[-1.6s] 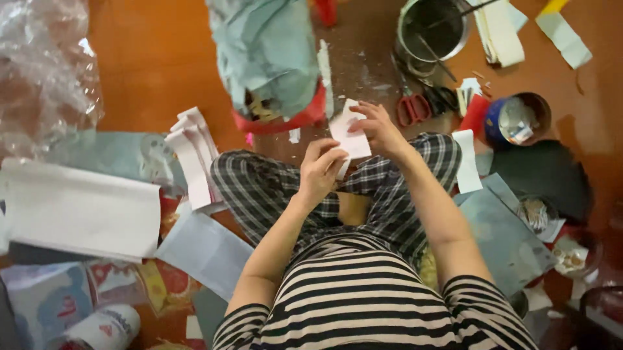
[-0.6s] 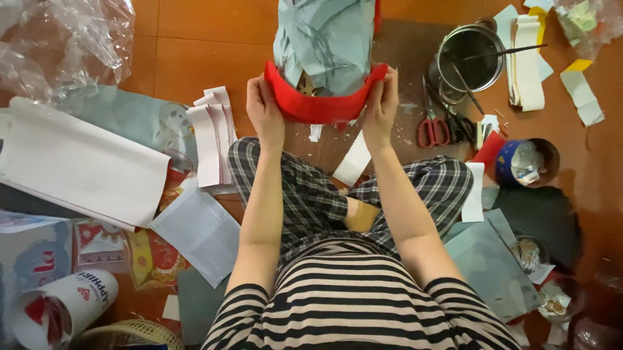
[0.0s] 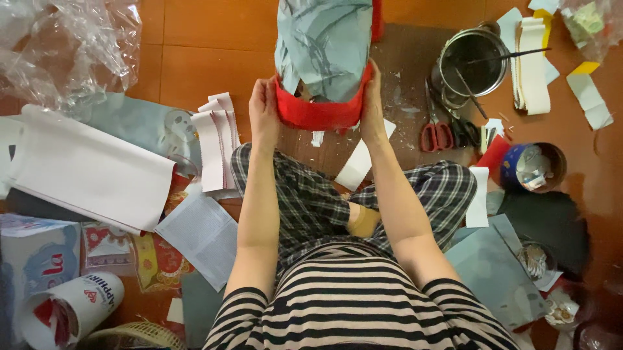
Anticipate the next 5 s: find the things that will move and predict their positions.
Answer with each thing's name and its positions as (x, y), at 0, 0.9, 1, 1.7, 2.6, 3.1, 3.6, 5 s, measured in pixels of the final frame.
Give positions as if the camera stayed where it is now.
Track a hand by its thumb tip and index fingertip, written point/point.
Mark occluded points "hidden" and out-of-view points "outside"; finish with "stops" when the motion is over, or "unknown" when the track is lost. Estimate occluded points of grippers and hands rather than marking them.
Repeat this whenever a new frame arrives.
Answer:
red paper strip with white back: (321, 115) (314, 114) (313, 112) (306, 139) stops
thin dark glue stick: (470, 93) (470, 93) (470, 93) (470, 93) (456, 104) (409, 131) (366, 155) (373, 136)
left hand: (272, 82)/(282, 87) (277, 103)/(271, 73) (272, 100)/(271, 70) (286, 137)/(277, 126) (350, 181)/(341, 169) (350, 167)/(348, 164) (345, 176)/(352, 174) (338, 186)/(341, 166)
right hand: (372, 80)/(367, 60) (349, 109)/(360, 62) (348, 108)/(356, 61) (365, 137)/(373, 123) (455, 126)/(452, 114) (413, 160)/(411, 154) (378, 193)/(378, 176) (370, 168)/(370, 149)

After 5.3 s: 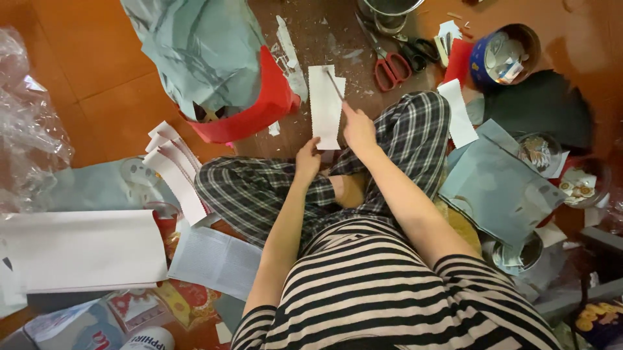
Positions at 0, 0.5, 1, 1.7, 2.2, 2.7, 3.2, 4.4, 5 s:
red paper strip with white back: (323, 106) (320, 108) (286, 143) (219, 108) (227, 107) (235, 98) stops
thin dark glue stick: (336, 87) (364, 63) (405, 29) (405, 29) (405, 29) (405, 29) (405, 29) (405, 29) (405, 8)
left hand: (318, 158)/(320, 137) (317, 147)/(316, 137) (260, 163)/(260, 164) (172, 130)/(178, 134) (169, 122)/(187, 119) (181, 108)/(193, 109) (181, 127)/(172, 103) (283, 144)/(277, 141) (314, 141)/(300, 125)
right hand: (349, 121)/(341, 103) (393, 54)/(392, 49) (334, 117)/(329, 114) (289, 69)/(282, 85) (279, 73)/(282, 88) (277, 70)/(280, 79) (283, 78)/(273, 35) (324, 139)/(324, 133) (410, 16)/outside

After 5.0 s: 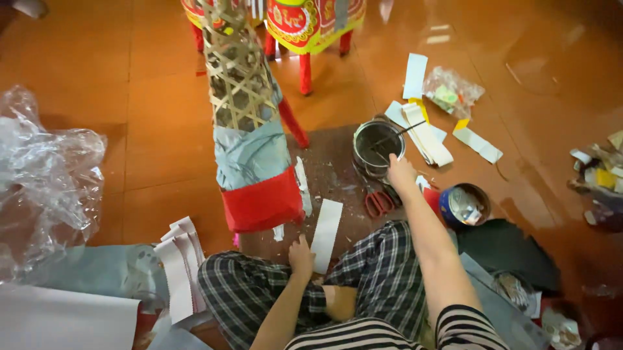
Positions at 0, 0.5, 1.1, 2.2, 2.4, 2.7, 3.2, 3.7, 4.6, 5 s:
red paper strip with white back: (326, 235) (328, 231) (328, 236) (327, 241) (325, 242) (324, 236) (319, 222) (316, 215) (317, 219) (321, 222)
thin dark glue stick: (384, 159) (371, 167) (380, 165) (381, 173) (380, 176) (358, 186) (318, 206) (334, 251) (318, 205) (316, 204)
left hand: (314, 254)/(303, 238) (315, 244)/(309, 237) (318, 253)/(312, 242) (324, 250)/(317, 247) (326, 251)/(318, 249) (324, 245)/(319, 248) (324, 248)/(320, 243) (316, 239)/(318, 238) (317, 244)/(315, 243) (318, 247)/(318, 245)
right hand: (390, 167)/(391, 158) (375, 187)/(375, 175) (383, 190)/(382, 188) (384, 196)/(384, 194) (384, 200)/(384, 197) (375, 211)/(371, 208) (349, 230)/(339, 216) (364, 290)/(357, 280) (335, 234)/(329, 222) (332, 234)/(325, 221)

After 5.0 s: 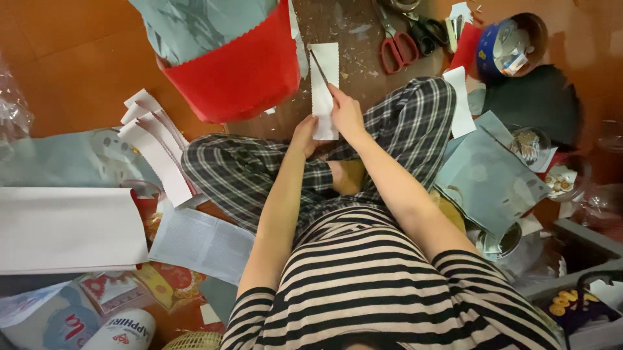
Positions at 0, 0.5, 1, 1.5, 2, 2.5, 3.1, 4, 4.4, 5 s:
red paper strip with white back: (325, 91) (326, 94) (324, 89) (325, 80) (329, 83) (328, 82) (282, 86) outside (224, 2) outside
thin dark glue stick: (320, 70) (368, 18) outside stops
left hand: (318, 114)/(317, 110) (318, 114)/(316, 112) (321, 102)/(320, 99) (317, 97)/(325, 94) (314, 105)/(315, 102) (325, 121)/(324, 114) (227, 109)/(225, 104) (118, 8)/(156, 40) (141, 6)/(170, 31) (152, 14)/outside
right hand: (336, 102)/(328, 85) (348, 87)/(346, 71) (377, 32)/(377, 16) (339, 129)/(330, 123) (337, 120)/(336, 118) (332, 120)/(332, 118) (344, 77)/(324, 68) outside outside outside

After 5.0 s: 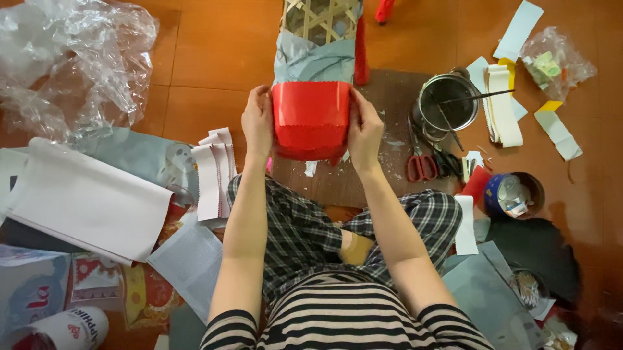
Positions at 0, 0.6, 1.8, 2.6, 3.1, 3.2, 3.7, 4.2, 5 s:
red paper strip with white back: (311, 103) (301, 91) stops
red paper strip with white back: (207, 182) (207, 182) (198, 182) (195, 176) (238, 194) (251, 191) (302, 220) (306, 212) (311, 217)
red-handled scissors: (419, 158) (419, 158) (419, 158) (419, 158) (419, 158) (419, 158) (419, 158) (419, 158) (408, 148)
left hand: (268, 96)/(269, 88) (266, 100)/(262, 81) (202, 215)/(182, 212) (202, 205)/(191, 204) (259, 209)/(249, 192) (287, 226)/(282, 203) (275, 186)/(283, 182) (292, 179)/(292, 179) (294, 185)/(298, 183)
right hand: (352, 105)/(348, 88) (358, 106)/(360, 86) (366, 185)/(364, 181) (329, 208)/(329, 201) (301, 195)/(297, 193) (295, 192)/(289, 185) (336, 212)/(332, 206) (428, 158)/(431, 153) (405, 165)/(419, 144)

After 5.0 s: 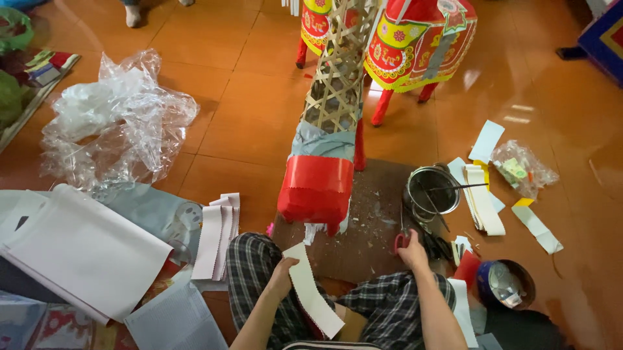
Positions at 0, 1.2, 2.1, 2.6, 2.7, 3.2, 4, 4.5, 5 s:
red paper strip with white back: (310, 292) (295, 224) (312, 252) (342, 273) (349, 269) (324, 235) (316, 261) (332, 277) (357, 263)
red-handled scissors: (402, 234) (356, 275) (359, 273) (365, 281) (353, 300) (365, 303) (386, 258) (407, 240) (407, 240)
left hand: (295, 259)/(300, 257) (297, 217)/(289, 187) (312, 255)/(322, 232) (329, 262)/(336, 267) (333, 259)/(351, 281) (330, 217)/(334, 225) (327, 253)/(330, 252) (347, 263)/(346, 271) (340, 267)/(336, 266)
right hand: (399, 249)/(412, 230) (369, 297)/(335, 277) (365, 269)/(346, 275) (349, 273)/(353, 251) (341, 290)/(336, 273) (365, 326)/(346, 302) (388, 254)/(378, 264) (362, 254)/(364, 241) (423, 226)/(428, 215)

